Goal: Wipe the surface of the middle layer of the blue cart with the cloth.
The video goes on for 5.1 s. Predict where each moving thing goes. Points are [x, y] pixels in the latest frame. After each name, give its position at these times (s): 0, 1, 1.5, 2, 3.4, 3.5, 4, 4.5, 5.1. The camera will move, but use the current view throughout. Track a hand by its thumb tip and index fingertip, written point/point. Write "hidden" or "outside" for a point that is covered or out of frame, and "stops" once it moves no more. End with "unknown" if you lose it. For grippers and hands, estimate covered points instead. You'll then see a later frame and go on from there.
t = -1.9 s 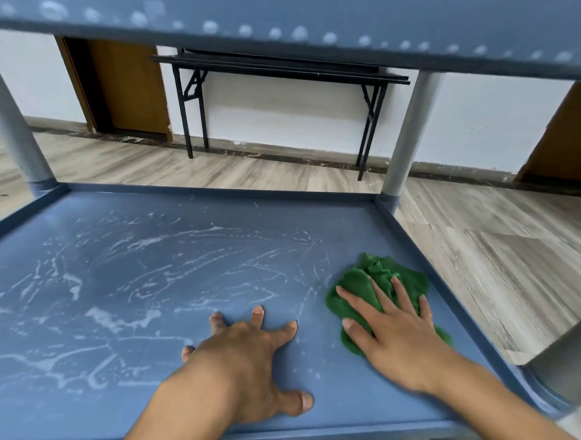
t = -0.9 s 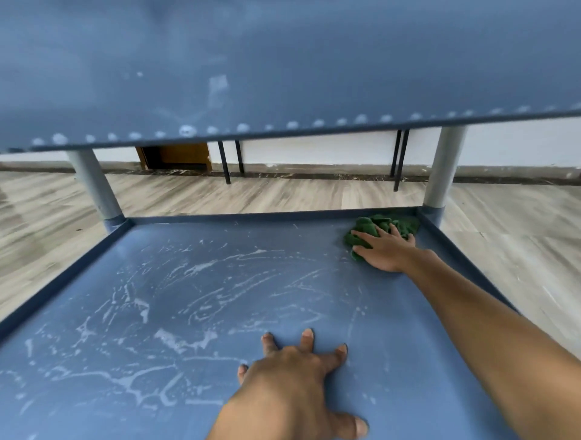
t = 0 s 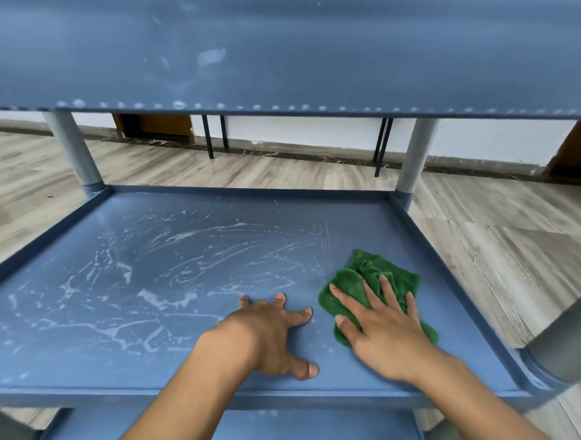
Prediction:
green cloth: [374, 294] [337, 202] [348, 284] [346, 302] [323, 296] [321, 321] [313, 294] [295, 209] [291, 218]
left hand: [314, 370]/[313, 305] [314, 365]/[314, 299] [313, 376]/[285, 292] [267, 361]/[274, 289] [267, 363]/[273, 292] [267, 364]/[273, 291] [225, 332]/[235, 270] stops
right hand: [339, 312]/[333, 279] [311, 211]/[315, 202] [314, 307]/[313, 275] [307, 325]/[306, 285] [287, 320]/[290, 283] [283, 353]/[282, 308] [275, 315]/[279, 278] [267, 217]/[274, 204] [266, 228]/[275, 216]

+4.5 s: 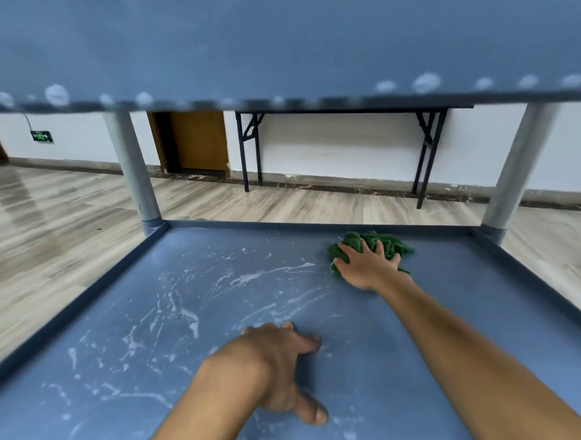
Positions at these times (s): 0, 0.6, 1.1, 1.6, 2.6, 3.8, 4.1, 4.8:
green cloth: [369, 249] [368, 260] [404, 413] [356, 304] [344, 279] [368, 414] [347, 303] [333, 242]
left hand: [325, 413]/[328, 328] [327, 417]/[324, 331] [326, 422]/[322, 334] [327, 418]/[325, 336] [326, 415]/[318, 328] outside/[246, 353] outside/[251, 353] [238, 404]/[256, 340]
right hand: [337, 258]/[341, 242] [342, 272]/[346, 256] outside/[364, 422] [331, 321]/[339, 282] [322, 296]/[327, 267] outside/[344, 361] [313, 317]/[333, 284] [302, 247]/[323, 234]

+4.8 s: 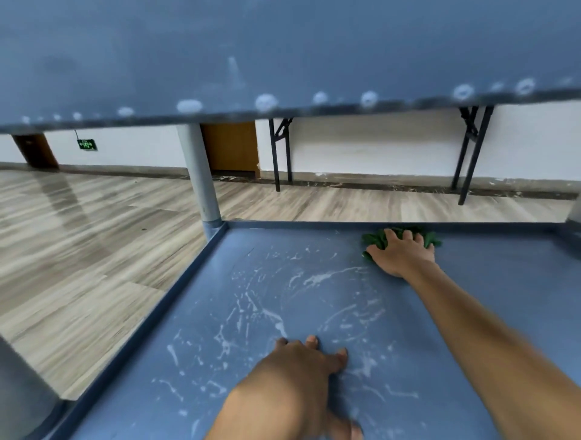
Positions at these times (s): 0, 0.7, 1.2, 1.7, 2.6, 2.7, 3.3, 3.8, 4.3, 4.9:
green cloth: [400, 240] [450, 430] [392, 297] [369, 238] [401, 408] [403, 424] [352, 300] [332, 238] [324, 290] [339, 409]
left hand: [352, 404]/[351, 340] outside/[348, 349] [362, 438]/[349, 355] [356, 436]/[353, 355] outside/[329, 355] outside/[312, 341] outside/[277, 348] [266, 439]/[284, 339] outside/[280, 343] outside/[275, 348]
right hand: [369, 246]/[386, 232] outside/[405, 374] [361, 308]/[374, 279] [346, 242]/[360, 231] outside/[360, 369] outside/[360, 382] [323, 314]/[334, 284] [311, 245]/[321, 229] [309, 307]/[309, 282] outside/[304, 368]

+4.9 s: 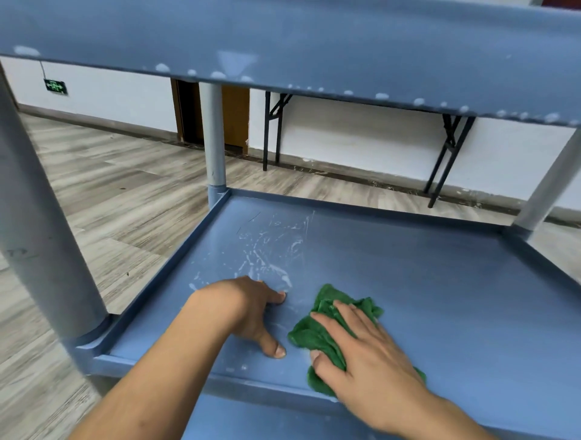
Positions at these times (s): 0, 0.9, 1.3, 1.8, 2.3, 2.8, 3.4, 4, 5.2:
green cloth: [340, 331] [309, 213] [307, 260] [312, 334] [294, 246] [292, 210] [280, 319] [284, 321] [264, 216]
left hand: [285, 356]/[286, 291] [280, 348]/[288, 285] [285, 354]/[283, 295] [233, 361]/[235, 294] [229, 367]/[236, 297] [229, 358]/[241, 288] [231, 372]/[234, 306] [228, 376]/[232, 313] [218, 359]/[233, 298]
right hand: [313, 350]/[312, 304] [293, 215]/[300, 206] [289, 270]/[292, 252] [285, 354]/[288, 310] [272, 252]/[281, 236] [271, 212]/[282, 204] [252, 332]/[259, 298] [254, 324]/[263, 295] [246, 217]/[256, 209]

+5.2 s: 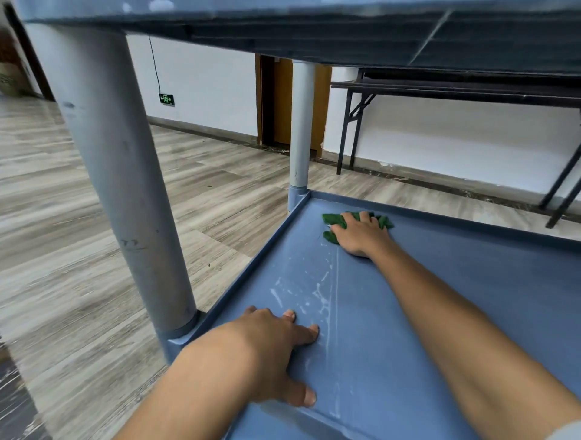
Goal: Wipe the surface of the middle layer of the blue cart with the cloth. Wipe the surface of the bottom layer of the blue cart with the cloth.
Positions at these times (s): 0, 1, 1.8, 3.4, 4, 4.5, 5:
green cloth: [354, 224] [345, 320] [341, 207] [269, 374] outside hidden hidden
left hand: [316, 392]/[330, 318] [286, 393]/[277, 345] [292, 372]/[299, 307] [223, 331]/[252, 292] [263, 348]/[249, 313] unknown
right hand: [334, 224]/[344, 215] [316, 330]/[320, 296] [321, 207]/[334, 201] [204, 409]/[223, 350] outside unknown

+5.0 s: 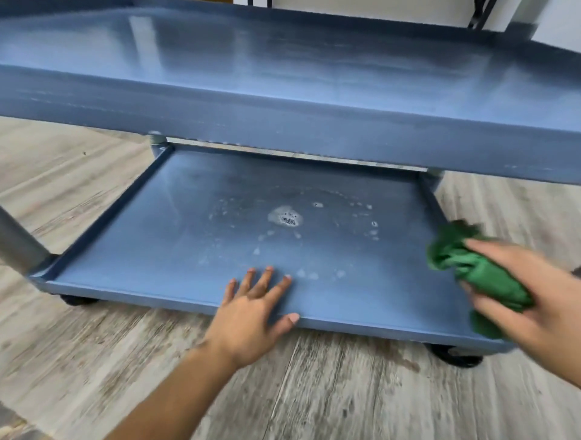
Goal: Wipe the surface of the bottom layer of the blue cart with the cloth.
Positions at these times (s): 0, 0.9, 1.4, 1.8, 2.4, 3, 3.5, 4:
green cloth: hidden [186, 255] [127, 251] [286, 249] [448, 277] [293, 245] [127, 241] [210, 222]

